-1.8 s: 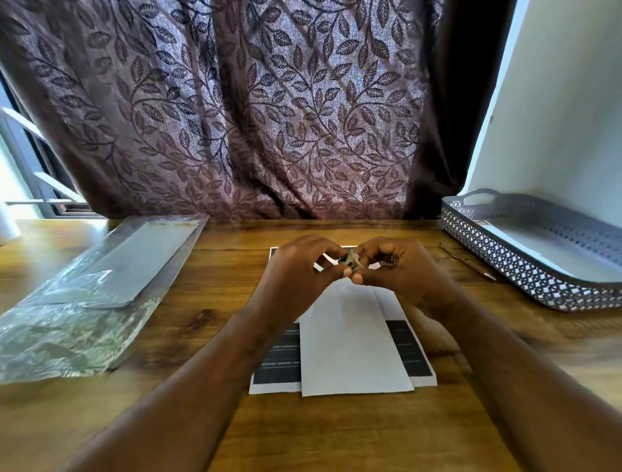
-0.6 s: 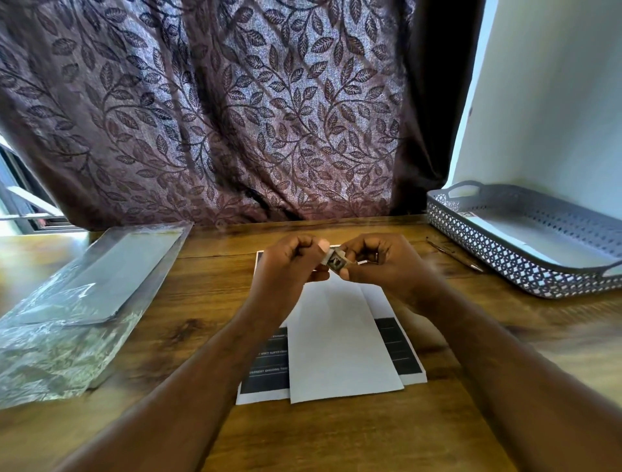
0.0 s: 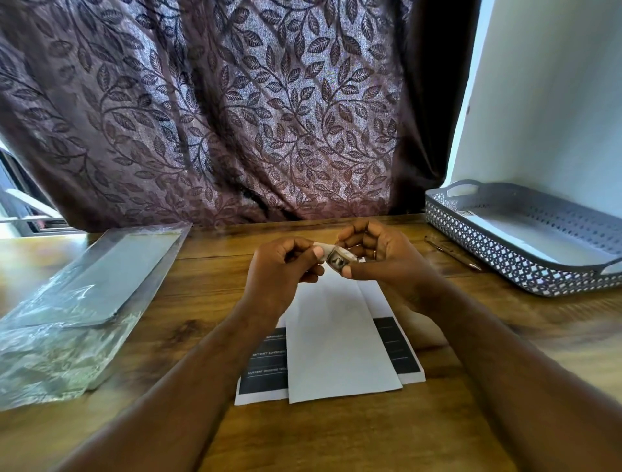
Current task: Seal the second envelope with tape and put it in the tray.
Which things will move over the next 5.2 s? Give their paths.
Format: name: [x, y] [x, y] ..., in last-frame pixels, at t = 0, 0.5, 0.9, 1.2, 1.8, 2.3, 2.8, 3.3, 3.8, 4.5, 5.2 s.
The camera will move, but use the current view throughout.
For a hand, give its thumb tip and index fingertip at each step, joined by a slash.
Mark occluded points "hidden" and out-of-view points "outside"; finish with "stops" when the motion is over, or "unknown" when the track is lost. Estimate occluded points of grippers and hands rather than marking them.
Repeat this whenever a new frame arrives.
small tape roll: [342, 259] [373, 252] [437, 257] stops
small piece of printed tape: [324, 251] [316, 249] [325, 253] [338, 257] [354, 273] [361, 254] [360, 249] [339, 264] [337, 271] stops
long white envelope: [338, 334] [338, 334] [338, 334] [338, 334] [338, 334] [339, 341] [350, 359] [344, 351] stops
left hand: [317, 251]/[321, 251] [310, 244]/[315, 248] [322, 250]/[323, 254] [336, 260]/[327, 264] [335, 290]/[326, 268] [342, 320]/[329, 273] [345, 308]/[328, 274] [346, 315]/[326, 273] [344, 300]/[326, 275] [342, 290]/[336, 270] [340, 289]/[335, 267]
right hand: [340, 271]/[342, 239] [364, 263]/[369, 230] [430, 259]/[441, 240] [391, 233]/[397, 249] [353, 267]/[357, 281] [367, 250]/[358, 257] [367, 243]/[362, 256] [335, 265]/[353, 269] [333, 270]/[350, 269] [342, 270]/[359, 265] [344, 274]/[357, 268]

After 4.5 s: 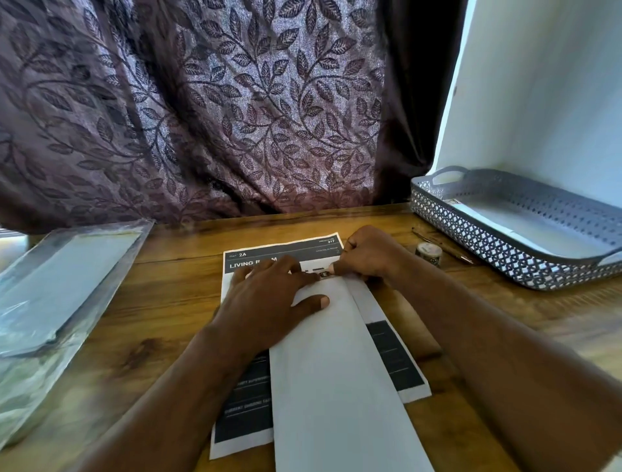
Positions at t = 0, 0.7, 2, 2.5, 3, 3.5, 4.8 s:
small piece of printed tape: [326, 272] [324, 272] [328, 274] [323, 275] [309, 241] [325, 221] [265, 171]
long white envelope: [333, 370] [333, 370] [333, 370] [333, 370] [324, 346] [334, 325] [309, 247]
left hand: [327, 293]/[320, 270] [325, 292]/[318, 266] [327, 292]/[322, 271] [318, 288]/[307, 247] [271, 244]/[261, 217] [284, 247]/[293, 243] [287, 239]/[289, 229]
right hand: [326, 269]/[344, 262] [329, 273]/[342, 266] [336, 275]/[339, 263] [324, 277]/[334, 260] [323, 256]/[324, 263] [341, 233]/[337, 242] [373, 266]/[370, 264]

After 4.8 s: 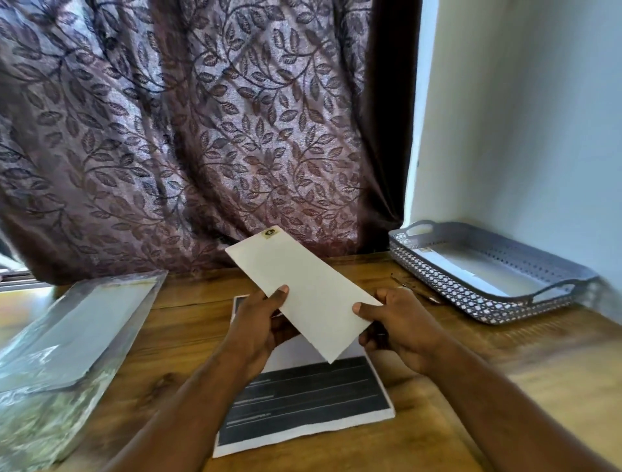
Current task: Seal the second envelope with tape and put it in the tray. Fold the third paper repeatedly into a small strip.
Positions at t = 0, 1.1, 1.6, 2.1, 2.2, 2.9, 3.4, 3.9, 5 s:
long white envelope: [304, 291] [476, 263] [460, 271] stops
printed WS 17 paper sheet: [296, 362] [296, 362] [296, 362] [296, 362] [296, 362] [295, 349] [290, 365] [295, 376] [304, 353]
right hand: [355, 306]/[354, 304] [522, 264]/[515, 261] [509, 273]/[510, 268] [416, 266]/[415, 270] [379, 292]/[382, 297] [314, 314]/[317, 302] [311, 330]/[314, 315] [310, 337]/[314, 323] [350, 291]/[342, 289]

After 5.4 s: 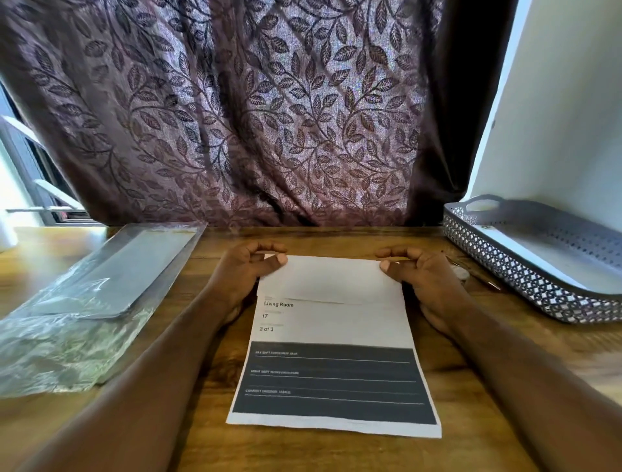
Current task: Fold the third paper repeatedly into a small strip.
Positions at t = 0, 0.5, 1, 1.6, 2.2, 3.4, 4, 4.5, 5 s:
printed WS 17 paper sheet: [333, 333] [353, 346] [329, 341] [302, 346] [327, 328] [340, 286] [330, 307] [342, 308] [345, 320]
left hand: [284, 259]/[286, 257] [311, 267]/[312, 267] [288, 267]/[287, 266] [322, 258]/[322, 251] [287, 254]/[286, 259] [286, 266]/[288, 247] [271, 249]/[288, 263] [310, 265]/[308, 263] [315, 271]/[316, 269]
right hand: [380, 266]/[378, 258] [348, 262]/[345, 262] [376, 273]/[375, 281] [358, 269]/[355, 271] [384, 259]/[379, 259] [392, 259]/[384, 252] [382, 264]/[375, 268] [366, 274]/[357, 249] [362, 274]/[358, 281]

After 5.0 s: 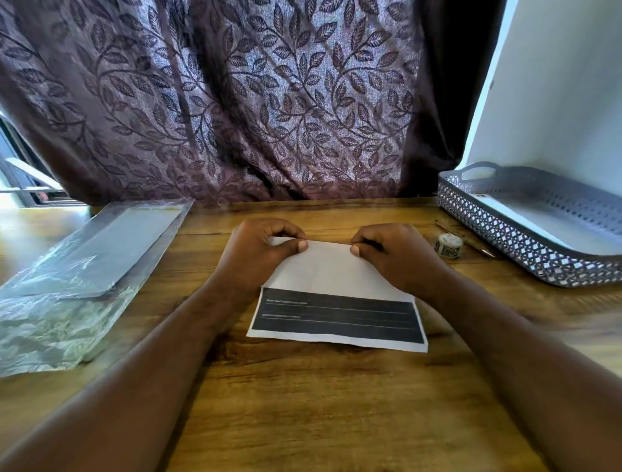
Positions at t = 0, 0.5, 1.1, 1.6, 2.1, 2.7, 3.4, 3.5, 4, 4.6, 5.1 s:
printed WS 17 paper sheet: [336, 291] [315, 283] [297, 297] [332, 270] [327, 265] [310, 223] [326, 234] [331, 232] [350, 204] [378, 213] [347, 221]
left hand: [304, 242]/[306, 241] [283, 237]/[282, 234] [324, 246]/[326, 243] [272, 227]/[272, 233] [270, 224]/[280, 228] [256, 225]/[263, 215] [279, 226]/[280, 222] [281, 229]/[283, 219] [309, 231]/[306, 217] [327, 239]/[323, 222] [304, 239]/[301, 224]
right hand: [353, 245]/[349, 251] [371, 246]/[367, 246] [344, 245]/[341, 243] [383, 227]/[382, 229] [383, 225]/[383, 231] [378, 261]/[369, 210] [376, 229]/[370, 221] [381, 224]/[377, 218] [373, 217]/[359, 212] [374, 212]/[365, 205] [401, 204]/[384, 206]

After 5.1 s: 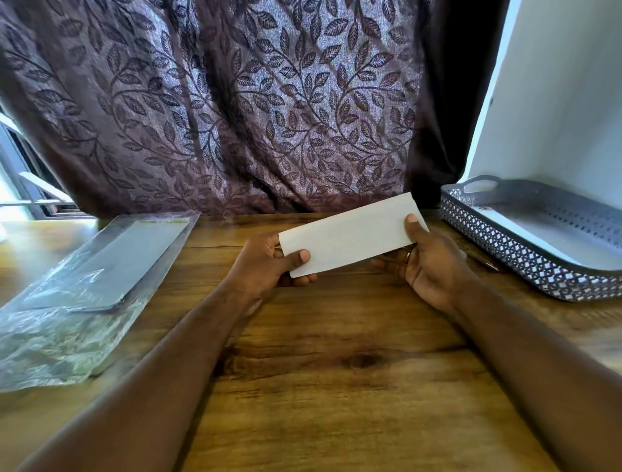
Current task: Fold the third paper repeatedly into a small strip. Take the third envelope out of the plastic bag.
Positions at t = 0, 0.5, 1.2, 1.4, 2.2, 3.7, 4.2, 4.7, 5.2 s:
printed WS 17 paper sheet: [352, 236] [318, 220] [305, 225] [310, 226] [332, 276] [309, 286] stops
long white envelope: [115, 264] [115, 264] [115, 264] [115, 264] [115, 264] [115, 264] [102, 271] [105, 272] [85, 288]
left hand: [309, 253]/[307, 237] [301, 228]/[305, 221] [281, 224]/[280, 219] [266, 222]/[266, 222] [284, 263]/[277, 241] [12, 350]/outside [8, 351]/outside [6, 355]/outside outside
right hand: [405, 219]/[388, 221] [369, 237]/[361, 230] [358, 243]/[351, 231] [363, 240]/[354, 230] [386, 266]/[389, 265] [38, 357]/[49, 329] [22, 335]/[40, 319] [24, 331]/[43, 312] outside

